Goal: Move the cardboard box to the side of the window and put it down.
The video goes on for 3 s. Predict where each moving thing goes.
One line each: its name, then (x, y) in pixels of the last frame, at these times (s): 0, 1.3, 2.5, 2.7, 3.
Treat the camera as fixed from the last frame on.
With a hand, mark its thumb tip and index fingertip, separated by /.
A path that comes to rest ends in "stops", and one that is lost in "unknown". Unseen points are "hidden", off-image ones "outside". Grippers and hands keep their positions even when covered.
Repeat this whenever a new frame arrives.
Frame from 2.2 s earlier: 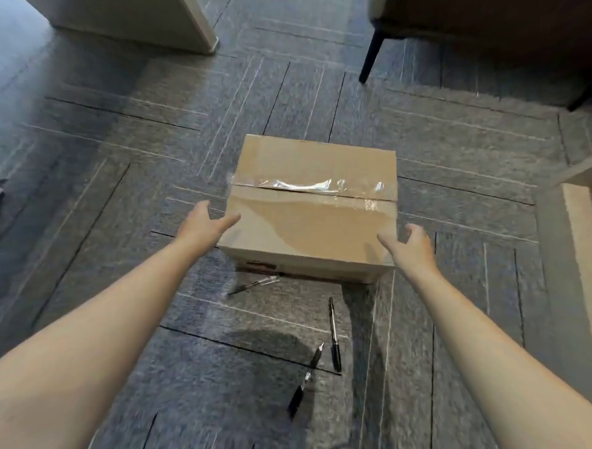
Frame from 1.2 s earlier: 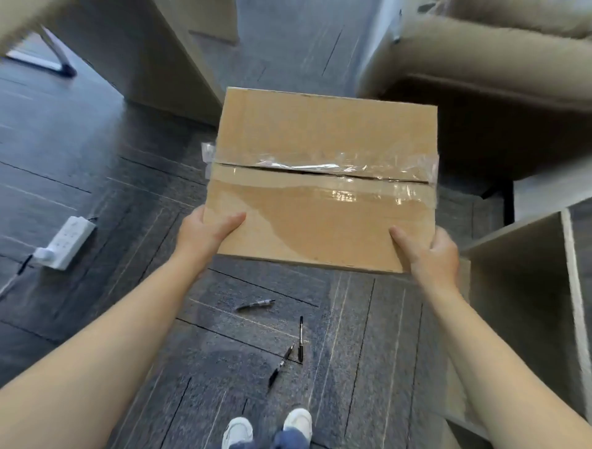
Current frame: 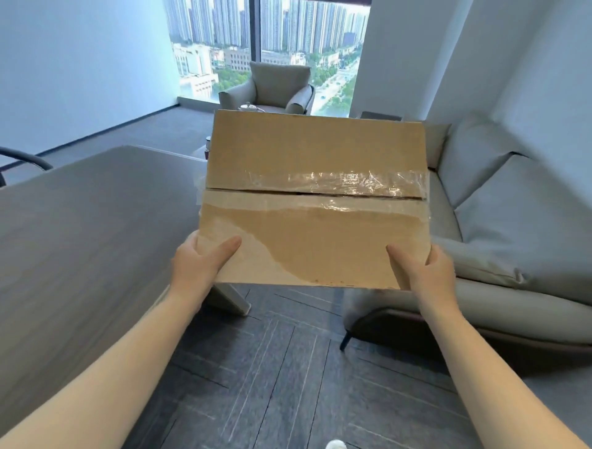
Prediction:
taped cardboard box: (316, 198) (254, 70) (150, 57) (128, 57) (95, 44)
left hand: (243, 235)/(229, 227) (231, 89)/(225, 88) (150, 75)/(142, 76) (126, 73)/(119, 75) (90, 59)/(84, 57)
right hand: (386, 242)/(399, 240) (288, 82)/(292, 83) (178, 66)/(178, 66) (157, 65)/(159, 67) (125, 55)/(127, 55)

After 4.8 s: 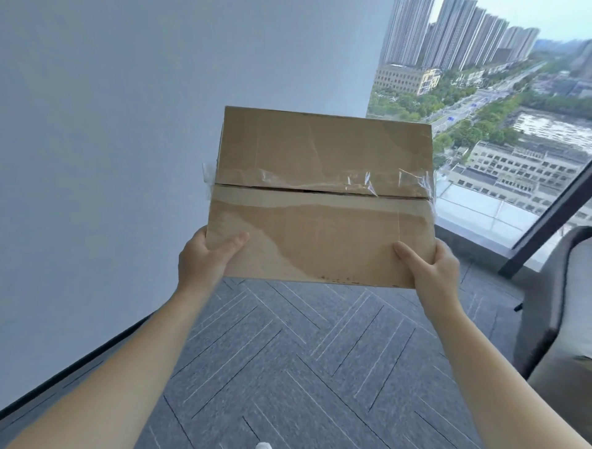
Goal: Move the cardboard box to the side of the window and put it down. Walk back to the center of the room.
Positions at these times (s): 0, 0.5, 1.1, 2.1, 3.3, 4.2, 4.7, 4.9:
taped cardboard box: (323, 196) (349, 131) (365, 121) (361, 193) (375, 179) stops
left hand: (248, 231)/(236, 228) (309, 142)/(301, 144) (337, 124)/(334, 126) (348, 188)/(344, 189) (356, 172)/(355, 170) (390, 110)/(397, 108) (388, 125)/(398, 131) (384, 136)/(394, 144)
right hand: (393, 240)/(408, 236) (386, 160)/(395, 160) (385, 135)/(392, 138) (370, 201)/(374, 204) (378, 177)/(383, 178) (397, 111)/(404, 115) (377, 124)/(383, 137) (372, 135)/(376, 149)

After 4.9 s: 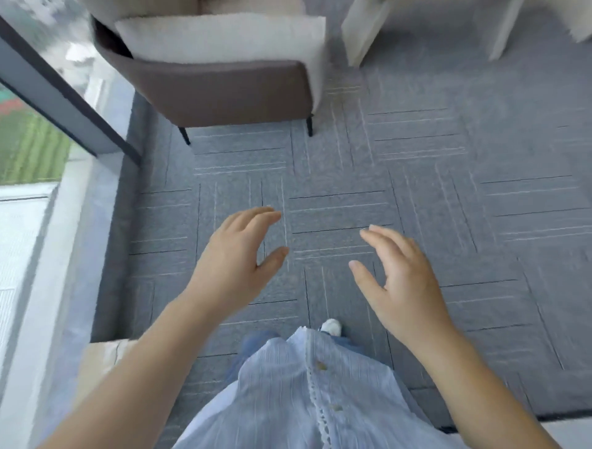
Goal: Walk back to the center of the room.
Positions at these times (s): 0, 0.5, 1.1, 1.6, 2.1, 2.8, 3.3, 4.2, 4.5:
left hand: (286, 247)/(279, 213) (385, 132)/(384, 112) (539, 6)/outside outside outside outside outside outside outside
right hand: (351, 259)/(355, 231) (462, 116)/(467, 106) (576, 48)/(578, 57) outside outside outside outside outside outside

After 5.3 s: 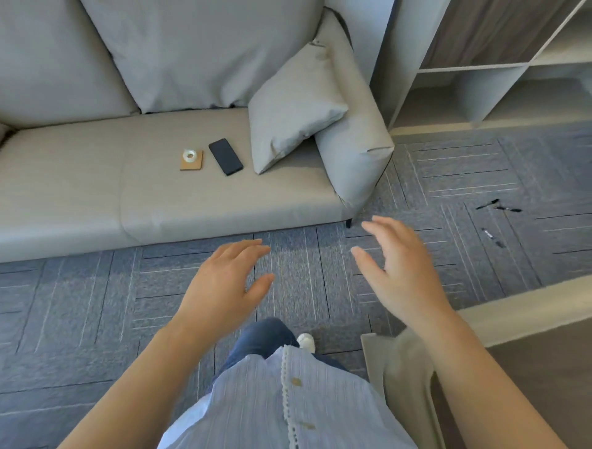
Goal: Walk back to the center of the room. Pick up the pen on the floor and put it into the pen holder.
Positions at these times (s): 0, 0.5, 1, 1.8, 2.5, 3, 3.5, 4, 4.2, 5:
pen with white label: (492, 237) (492, 237) (492, 237) (492, 237) (492, 237) (503, 231) (520, 226) (532, 224) (568, 202) outside
pair of black pens: (498, 206) (498, 206) (498, 206) (498, 206) (498, 206) (499, 205) (514, 206) (523, 204) (559, 179) outside
left hand: (273, 274)/(270, 243) (354, 100)/(355, 95) (503, 77)/(509, 69) outside (492, 198)/(489, 193) (495, 207)/(488, 202) (514, 207)/(511, 204) (520, 208)/(519, 207) (553, 186)/(554, 183) outside
right hand: (353, 244)/(359, 218) (414, 129)/(426, 122) (538, 131)/(551, 133) outside (497, 235)/(500, 234) (503, 233)/(505, 234) (516, 228)/(520, 228) (527, 227)/(532, 226) (562, 206)/(568, 204) outside

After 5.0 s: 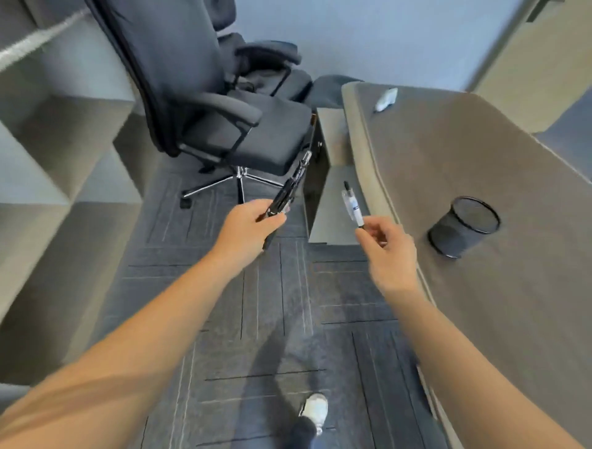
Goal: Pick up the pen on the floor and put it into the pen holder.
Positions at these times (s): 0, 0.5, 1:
pen with white label: (354, 207) (511, 179) (474, 194)
pair of black pens: (285, 198) (413, 158) (492, 157)
left hand: (285, 213)/(293, 204) (419, 169)/(426, 162) (494, 174)/(503, 161)
right hand: (355, 228)/(354, 225) (503, 185)/(510, 179) (517, 221)/(518, 219)

